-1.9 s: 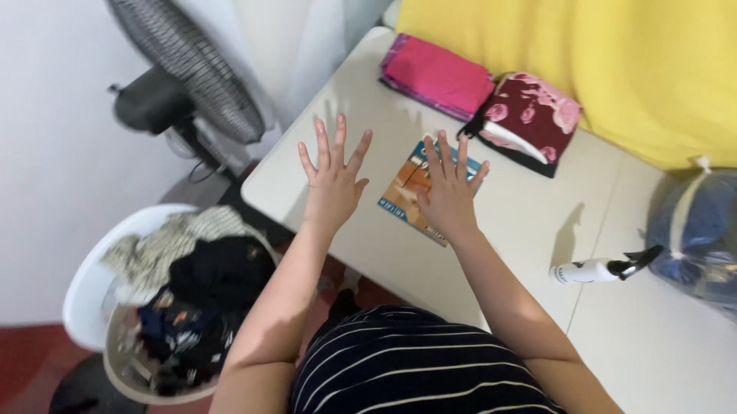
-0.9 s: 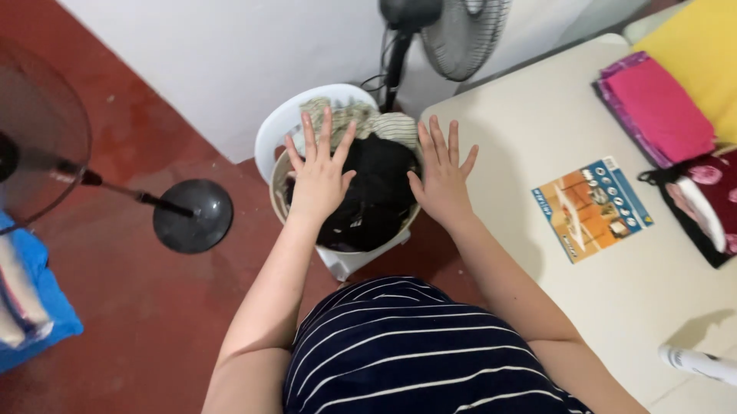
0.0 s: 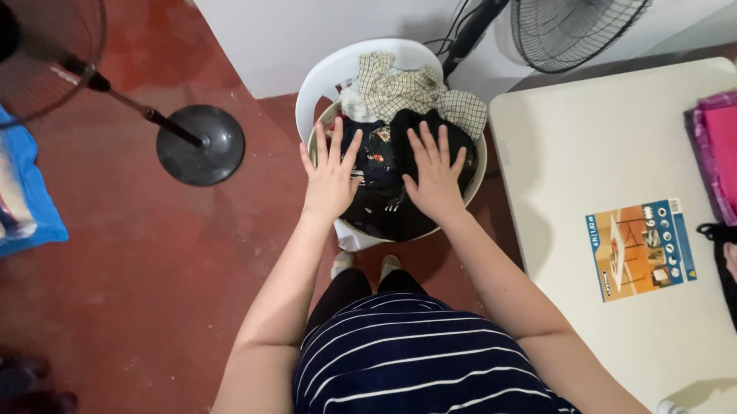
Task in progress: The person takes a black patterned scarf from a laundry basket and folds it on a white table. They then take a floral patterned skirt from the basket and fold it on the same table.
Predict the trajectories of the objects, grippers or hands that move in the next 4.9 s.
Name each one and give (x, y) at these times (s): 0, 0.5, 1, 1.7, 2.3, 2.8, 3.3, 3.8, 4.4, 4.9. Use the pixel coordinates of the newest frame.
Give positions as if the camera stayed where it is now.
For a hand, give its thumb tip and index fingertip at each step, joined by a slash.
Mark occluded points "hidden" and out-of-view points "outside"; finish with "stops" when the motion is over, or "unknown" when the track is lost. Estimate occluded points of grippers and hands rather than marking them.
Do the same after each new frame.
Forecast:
black fringed KENZO garment with white stripes: (371, 205) (364, 193) (364, 183) (399, 155) (459, 100) (417, 161) (483, 132) (444, 147) (593, 201) (709, 237)
left hand: (360, 182)/(361, 131) (352, 163)/(351, 145) (370, 144)/(362, 145) (394, 118)/(399, 114) (377, 110)/(389, 85) (422, 121)/(439, 96) (449, 131)/(434, 98) (454, 72)/(461, 25) (546, 225)/(590, 153) (716, 141)/(705, 143)
right hand: (405, 178)/(409, 130) (374, 181)/(364, 167) (377, 166)/(373, 145) (396, 139)/(398, 99) (517, 97)/(546, 37) (430, 143)/(452, 86) (530, 96)/(541, 76) (540, 166)/(509, 130) outside outside

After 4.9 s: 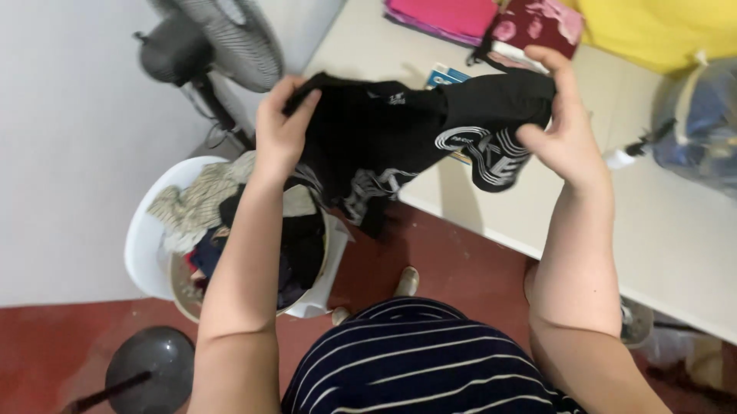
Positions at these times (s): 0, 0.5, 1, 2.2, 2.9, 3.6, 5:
black fringed KENZO garment with white stripes: (391, 136) (555, 105) (516, 60) outside (486, 73) (481, 77) (480, 99)
white spray bottle with black trigger: (628, 154) (628, 154) (628, 154) (628, 154) (628, 154) (499, 151) (507, 154)
left hand: (316, 92)/(313, 99) (484, 104)/(475, 75) (450, 23)/(453, 27) outside (458, 70)/(452, 38) (448, 78)/(446, 62) (425, 106)/(427, 86)
right hand: (531, 133)/(527, 54) outside outside (697, 30)/(698, 3) (635, 135)/(700, 140) (487, 117)/(490, 96) (505, 109)/(516, 92)

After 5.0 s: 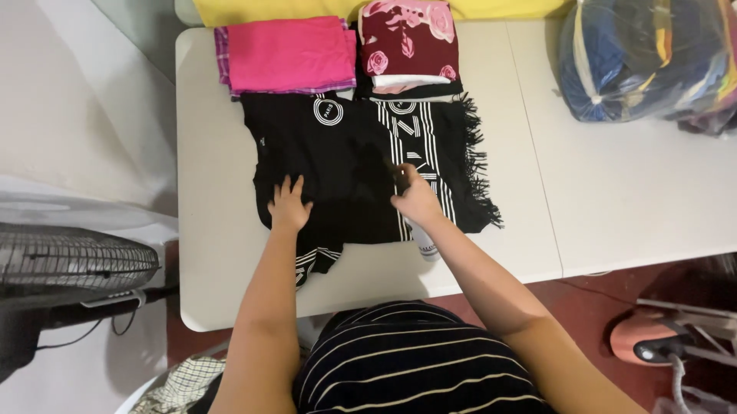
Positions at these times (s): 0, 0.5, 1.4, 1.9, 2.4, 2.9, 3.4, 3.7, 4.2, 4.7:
black fringed KENZO garment with white stripes: (363, 170) (360, 184) (354, 187) (356, 193) (358, 194) (345, 169) (329, 141) (333, 143) (360, 144) (374, 118)
white spray bottle with black trigger: (417, 219) (443, 194) (456, 143) (438, 131) (432, 131) (437, 138) (444, 140) (453, 123) (495, 82) (517, 111)
left hand: (310, 203)/(301, 178) (292, 225)/(292, 226) (355, 145)/(347, 121) (365, 163)/(364, 147) (336, 172)/(340, 156) (391, 176)/(361, 140) (351, 129)/(348, 115) (372, 128)/(369, 117) (360, 180)/(355, 160) (327, 91)/(312, 65)
right hand: (395, 200)/(398, 171) (414, 185)/(421, 161) (419, 171)/(422, 152) (410, 170)/(415, 149) (403, 173)/(408, 153) (412, 173)/(416, 149) (412, 175)/(412, 152) (403, 183)/(387, 156) (440, 124)/(443, 96) (480, 107)/(486, 86)

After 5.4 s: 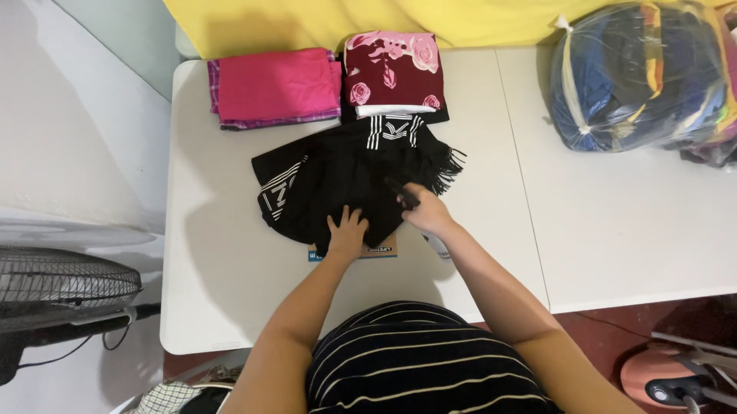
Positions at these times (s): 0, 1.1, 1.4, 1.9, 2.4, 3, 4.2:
black fringed KENZO garment with white stripes: (351, 178) (346, 183) (350, 186) (338, 182) (334, 182) (333, 191) (334, 179)
white spray bottle with black trigger: (426, 224) (423, 222) (422, 225) (423, 224) (427, 226) (427, 224) (486, 175)
left hand: (361, 248)/(366, 223) (268, 144)/(229, 122) (324, 210)/(301, 208) (217, 197)/(181, 195) (380, 228)/(368, 189) (371, 235)/(378, 227) (361, 244)/(357, 211)
right hand: (403, 216)/(399, 191) (402, 218)/(398, 190) (401, 223)/(398, 196) (404, 219)/(404, 195) (409, 217)/(411, 194) (407, 219)/(408, 194) (467, 172)/(522, 169)

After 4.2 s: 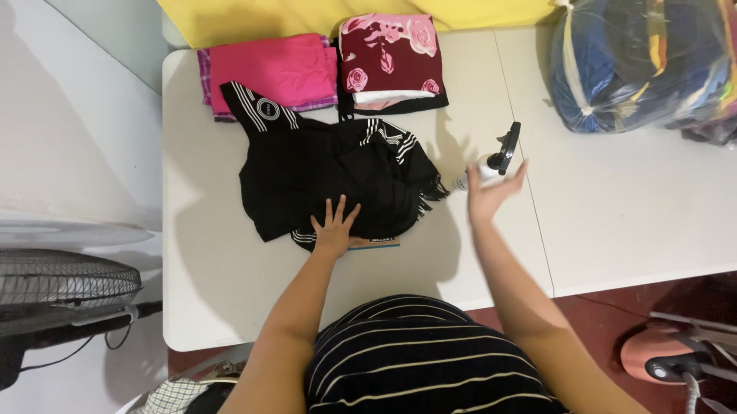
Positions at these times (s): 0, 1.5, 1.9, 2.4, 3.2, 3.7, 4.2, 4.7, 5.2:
black fringed KENZO garment with white stripes: (334, 175) (321, 134) (331, 184) stops
white spray bottle with black trigger: (489, 169) (496, 150) stops
left hand: (363, 241)/(359, 206) (161, 121)/(165, 99) (299, 285)/(268, 243) (332, 214)/(327, 189) (244, 248)/(221, 234) (342, 234)/(327, 210) (335, 255)/(311, 234) (313, 232)/(298, 211) (309, 230)/(291, 208)
right hand: (470, 166)/(527, 162) (487, 134)/(465, 116) (424, 247)/(416, 237) (344, 218)/(331, 195) (388, 195)/(391, 173) (357, 227)/(349, 204) (450, 221)/(457, 199) (398, 223)/(396, 200) (384, 220)/(390, 194)

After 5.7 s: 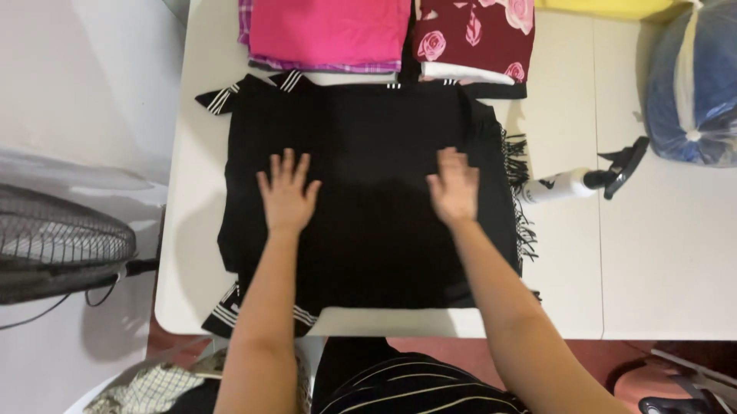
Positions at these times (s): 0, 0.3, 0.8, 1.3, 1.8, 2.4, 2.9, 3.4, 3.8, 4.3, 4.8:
black fringed KENZO garment with white stripes: (366, 195) (360, 198) (372, 215) (391, 201) (381, 209) (381, 209) (381, 209) (381, 209) (378, 214) (384, 220) (380, 210)
left hand: (318, 184)/(305, 155) (301, 180)/(286, 153) (296, 180)/(288, 171) (286, 103)/(281, 86) (356, 149)/(347, 123) (365, 169)/(349, 143) (320, 236)/(307, 210) (375, 335)/(388, 306) (256, 328)/(277, 305) (243, 311)/(242, 287) (360, 241)/(356, 212)
right hand: (429, 176)/(440, 151) (467, 193)/(478, 171) (465, 197)/(476, 189) (529, 123)/(512, 123) (386, 171)/(391, 141) (452, 164)/(470, 143) (496, 241)/(511, 219) (431, 326)/(418, 306) (510, 316)/(491, 310) (534, 291)/(533, 283) (466, 248)/(472, 230)

